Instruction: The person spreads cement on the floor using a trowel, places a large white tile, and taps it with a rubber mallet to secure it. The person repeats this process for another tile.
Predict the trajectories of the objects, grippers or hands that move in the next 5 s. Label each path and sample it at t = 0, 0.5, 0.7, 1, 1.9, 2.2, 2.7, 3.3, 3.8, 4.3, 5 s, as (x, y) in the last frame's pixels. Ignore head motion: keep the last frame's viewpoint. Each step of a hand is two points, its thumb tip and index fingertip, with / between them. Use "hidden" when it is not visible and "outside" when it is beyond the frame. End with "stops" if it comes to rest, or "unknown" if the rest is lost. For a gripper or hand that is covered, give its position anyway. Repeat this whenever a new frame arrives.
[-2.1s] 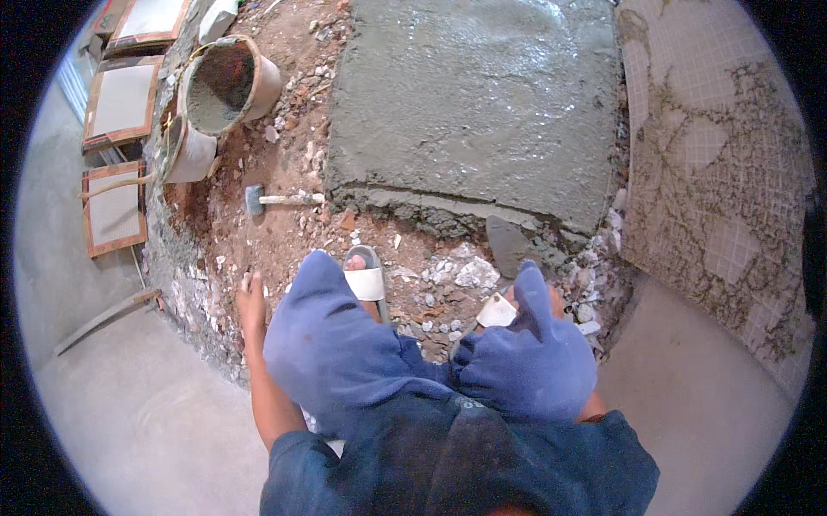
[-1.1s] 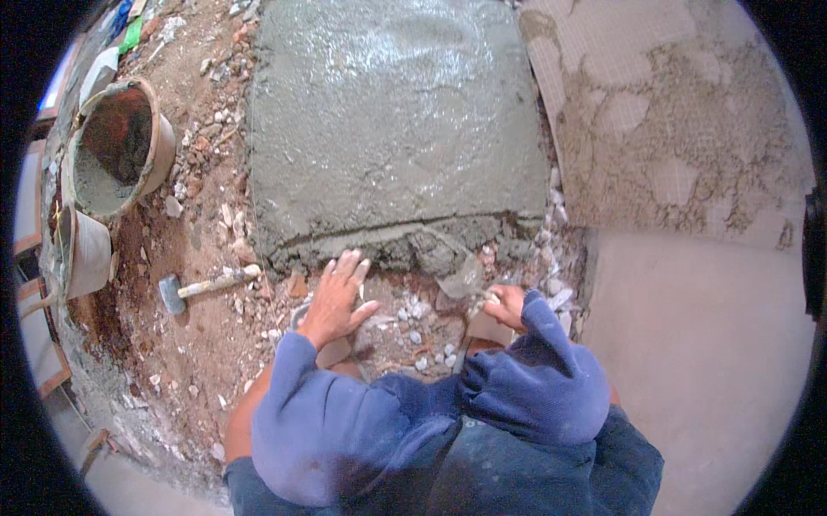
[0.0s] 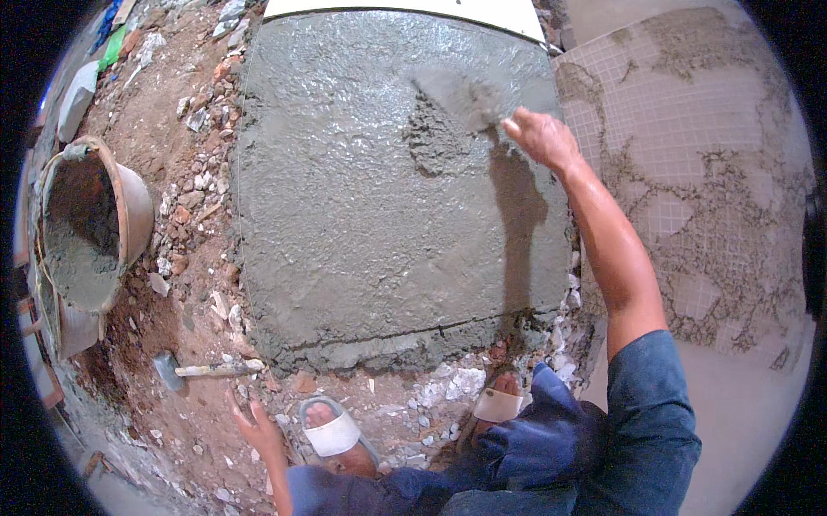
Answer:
steel trowel with wooden handle: (468, 103) (439, 109) (435, 170) (444, 202) (169, 235) (165, 318) (180, 244) (286, 93) (293, 192) (186, 160) (171, 309)
large orange mortar bucket with yellow handle: (93, 226) (93, 226) (93, 226) (93, 226) (132, 272) (129, 289) (125, 279) (132, 277) (134, 279) (120, 278) (136, 266)
left hand: (251, 404)/(229, 392) (237, 397)/(216, 385) (234, 387)/(214, 376) (183, 384)/(170, 382) (120, 315)/(128, 336) (113, 337)/(125, 351) (95, 343)/(110, 344) (99, 352)/(107, 344) (94, 362)/(99, 350) (89, 325)/(101, 330) (110, 325)/(119, 336)
right hand: (507, 126)/(522, 128) (457, 137)/(470, 158) (472, 200)/(487, 209) (502, 263)/(527, 250) (208, 272)/(208, 257) (204, 344)/(215, 333) (218, 337)/(234, 322) (310, 112)/(334, 130) (326, 195)/(354, 186) (232, 164)/(248, 143) (212, 329)/(216, 311)

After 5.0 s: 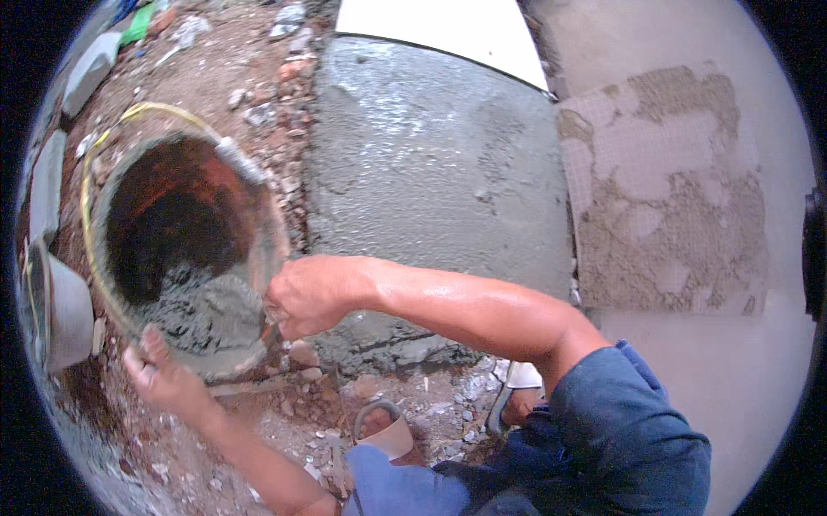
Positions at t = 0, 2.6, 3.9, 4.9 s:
steel trowel with wooden handle: (235, 307) (561, 178) (240, 315) (556, 111)
large orange mortar bucket with yellow handle: (189, 254) (136, 282) (205, 251) hidden
left hand: (145, 326)/(149, 343) (89, 346)/(79, 338) (171, 307)/(168, 328) unknown
right hand: (295, 327)/(292, 310) (576, 202)/(576, 218) (303, 327)/(308, 311) (562, 132)/(564, 140)

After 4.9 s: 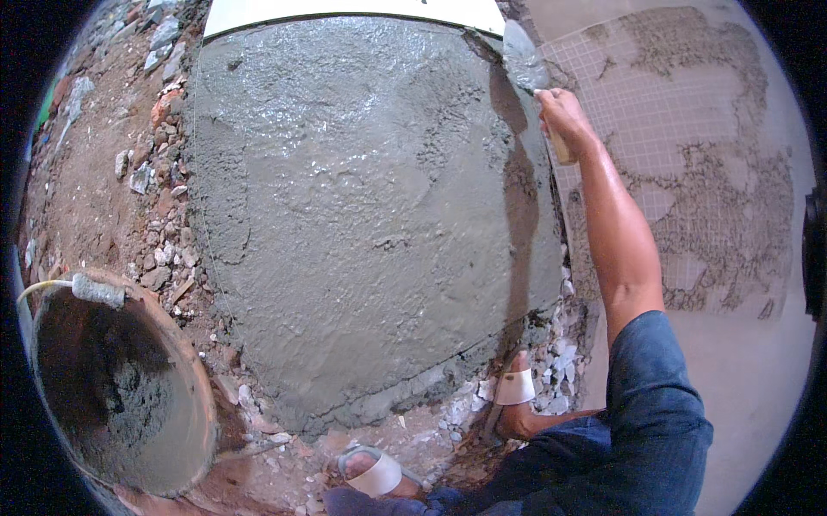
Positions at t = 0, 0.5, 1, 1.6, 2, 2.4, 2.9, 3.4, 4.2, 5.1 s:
steel trowel with wooden handle: (525, 64) (413, 60) (427, 62) (123, 302) (161, 388) (250, 68) (245, 55) (244, 66) (305, 233) (159, 388)
large orange mortar bucket with yellow handle: hidden hidden (123, 381) (111, 390) (116, 396) (116, 371) (120, 364) (119, 366) (137, 358) (134, 428)
right hand: (536, 92)/(540, 100) (430, 75)/(432, 89) (434, 79)/(444, 96) (156, 303)/(156, 292) (208, 403)/(210, 385) (339, 122)/(349, 94) (274, 68)/(303, 81) (282, 75)/(315, 79) (351, 235)/(386, 223) (194, 385)/(192, 366)

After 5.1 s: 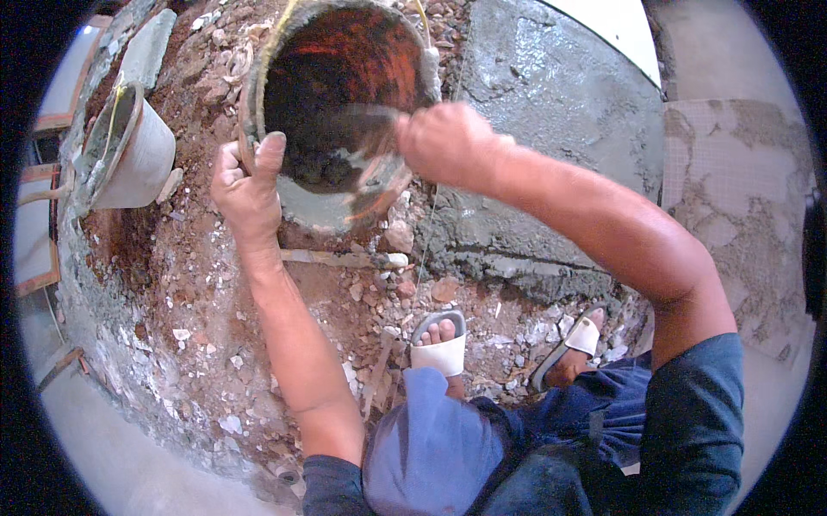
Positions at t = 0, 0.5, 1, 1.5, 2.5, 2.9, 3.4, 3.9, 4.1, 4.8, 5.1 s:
steel trowel with wooden handle: (362, 126) (360, 174) (491, 224) (490, 213) (508, 165) (374, 126) (444, 238) (582, 244) (613, 192) (647, 191) (596, 128)
large orange mortar bucket with yellow handle: (339, 114) (354, 123) (330, 117) (334, 118) (353, 117) (356, 139) (317, 119) (296, 122) (283, 127) (269, 129) (272, 129)
left hand: (269, 130)/(255, 163) (283, 157)/(267, 188) (248, 158)/(244, 168) (251, 152)/(245, 172) (284, 148)/(268, 169) (300, 163)/(283, 183) (232, 175)/(230, 178) (209, 169)/(208, 174) (192, 176)/(194, 167) (178, 190)/(177, 175) (186, 186)/(185, 170)
right hand: (411, 137)/(417, 127) (373, 225)/(385, 219) (507, 302)/(512, 283) (487, 265)/(486, 274) (546, 219)/(555, 218) (391, 177)/(398, 175) (507, 306)/(500, 285) (611, 280)/(619, 283) (628, 230)/(634, 236) (648, 210)/(639, 223) (595, 151)/(584, 169)

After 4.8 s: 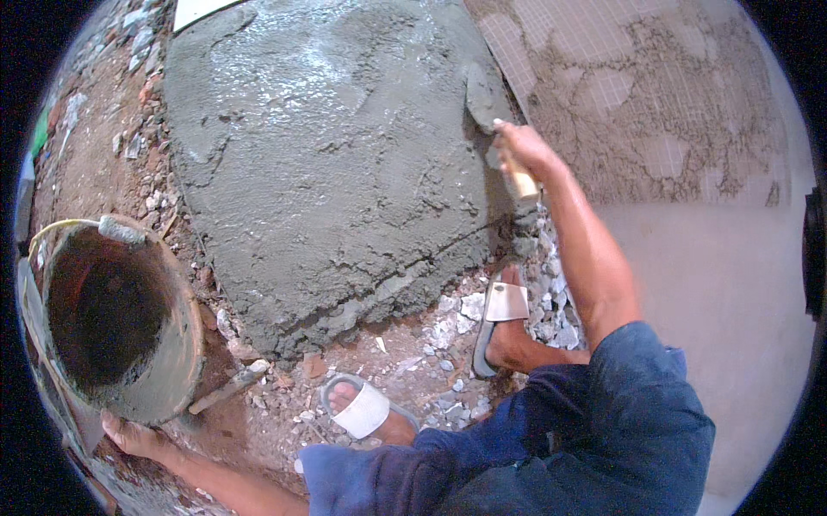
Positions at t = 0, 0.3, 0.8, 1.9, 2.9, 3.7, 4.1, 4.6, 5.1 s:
steel trowel with wooden handle: (482, 101) (357, 88) (421, 42) (265, 28) (443, 70) (434, 192) (437, 197) (468, 219) (404, 238)
large orange mortar bucket with yellow handle: (123, 320) (121, 323) (121, 321) (104, 319) (118, 317) (118, 319) (118, 315) (113, 317) (93, 341)
left hand: (111, 416)/(104, 404) (111, 413)/(104, 399) (115, 418)/(113, 404) (120, 426)/(118, 415) (109, 420)/(104, 406) (101, 407)/(98, 393) (99, 391)/(96, 384) (105, 393)/(103, 382) (98, 410)/(102, 398)
right hand: (495, 121)/(496, 141) (369, 115)/(378, 139) (436, 59)/(447, 74) (285, 35)/(304, 55) (467, 99)/(484, 104) (465, 222)/(475, 231) (463, 242)/(480, 243) (484, 257)/(484, 269) (435, 276)/(449, 257)

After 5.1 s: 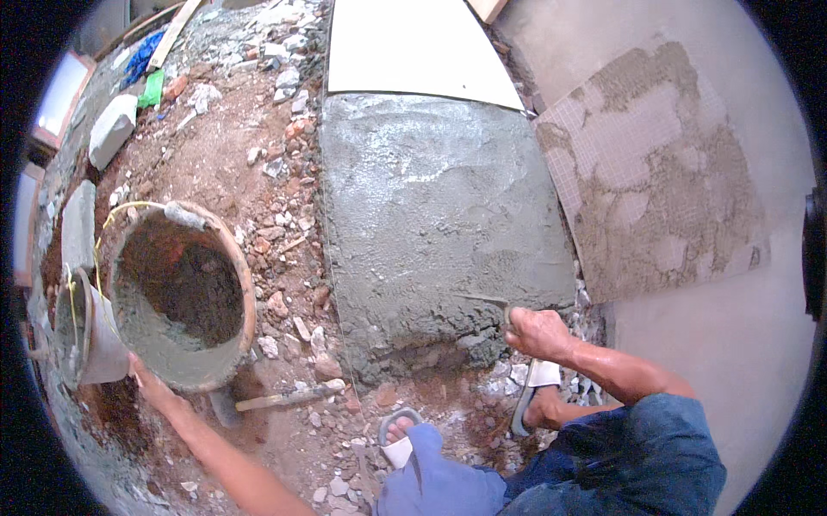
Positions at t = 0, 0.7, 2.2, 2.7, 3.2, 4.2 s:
steel trowel with wooden handle: (488, 302) (372, 86) (549, 140) (544, 191) (531, 211) (553, 250)
left hand: (129, 355)/(133, 351) (314, 501)/(309, 508) (301, 473)/(293, 479) (307, 483)/(296, 485) (114, 379)/(118, 382) (83, 268)/(58, 305)
right hand: (506, 331)/(517, 318) (408, 103)/(412, 98) (572, 176)/(578, 172) (577, 223)/(580, 217) (579, 252)/(584, 244) (591, 283)/(600, 284)

